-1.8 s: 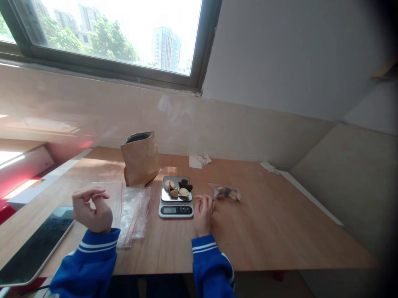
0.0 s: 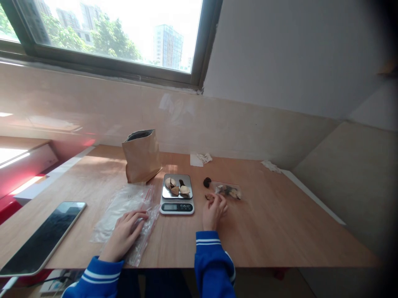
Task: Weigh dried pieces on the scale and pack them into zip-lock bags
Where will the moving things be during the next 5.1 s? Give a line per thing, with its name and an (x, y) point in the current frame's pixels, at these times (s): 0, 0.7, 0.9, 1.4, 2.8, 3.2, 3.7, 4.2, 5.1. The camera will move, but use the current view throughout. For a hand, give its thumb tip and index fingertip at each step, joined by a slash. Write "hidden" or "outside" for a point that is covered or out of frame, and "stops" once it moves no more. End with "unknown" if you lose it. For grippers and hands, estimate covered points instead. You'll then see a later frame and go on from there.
clear zip-lock bag: hidden hidden hidden hidden (132, 214) (155, 195) (149, 185) (151, 186) hidden
stack of empty zip-lock bags: (127, 215) (127, 215) (127, 215) (125, 214) (116, 216) stops
pale round dried slice: (185, 190) (185, 190) (185, 190) (185, 190) (185, 190) (185, 190) (183, 189) (183, 205) hidden
small brown dried slice: (208, 197) (206, 190) (189, 180) (185, 182) stops
beige dried slice: (170, 183) (170, 183) (170, 183) (170, 183) (170, 183) (170, 183) (170, 183) (170, 183) (159, 182)
left hand: (143, 222)/(148, 219) (142, 220)/(148, 220) (142, 219)/(148, 220) (146, 226)/(151, 212) (123, 226)/(124, 215) (138, 197)/(140, 190) (132, 186)/(137, 183) (135, 187)/(140, 184) unknown
right hand: (211, 202)/(209, 195) (205, 188)/(207, 189) (193, 180)/(197, 180) (207, 194)/(203, 196) (188, 198)/(181, 196) (178, 200)/(175, 200) (186, 195)/(183, 186) (189, 187)/(188, 186) (165, 174)/(165, 169)

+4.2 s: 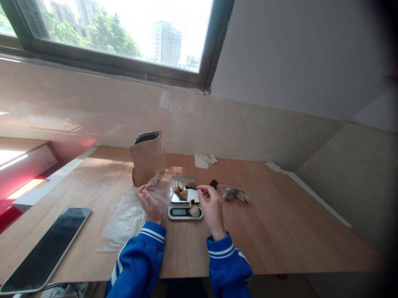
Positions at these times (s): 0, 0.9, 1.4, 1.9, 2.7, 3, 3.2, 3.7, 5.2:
clear zip-lock bag: (160, 190) hidden hidden hidden (163, 191) (162, 192) (161, 192) (162, 192) (170, 195)
pale round dried slice: (194, 211) hidden hidden hidden (186, 170) (161, 195) (160, 195) (161, 195) (167, 201)
small brown dried slice: (192, 185) (192, 185) (192, 185) hidden hidden hidden (193, 185) (181, 176) hidden
beige dried slice: (178, 187) (170, 188) hidden hidden hidden hidden hidden hidden hidden
right hand: (201, 192)/(198, 190) (178, 180)/(177, 174) (183, 199)/(182, 194) (177, 183)/(174, 179) (187, 175)/(192, 169) (187, 179)/(184, 174) (193, 186)/(191, 179) (186, 179)/(183, 174) (177, 208)/(182, 196)

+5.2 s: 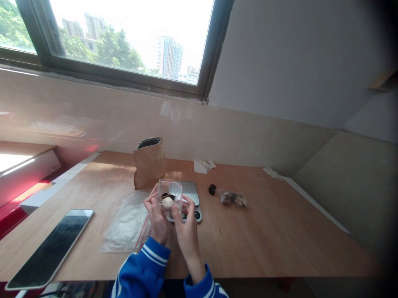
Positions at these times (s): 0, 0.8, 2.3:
clear zip-lock bag: (170, 197) (185, 221) (188, 224)
pale round dried slice: (167, 202) (184, 217) (189, 220)
left hand: (152, 201)/(158, 194) (166, 208)/(163, 206) (170, 209)/(170, 209)
right hand: (176, 209)/(181, 198) (208, 211)/(202, 209) (213, 216)/(207, 214)

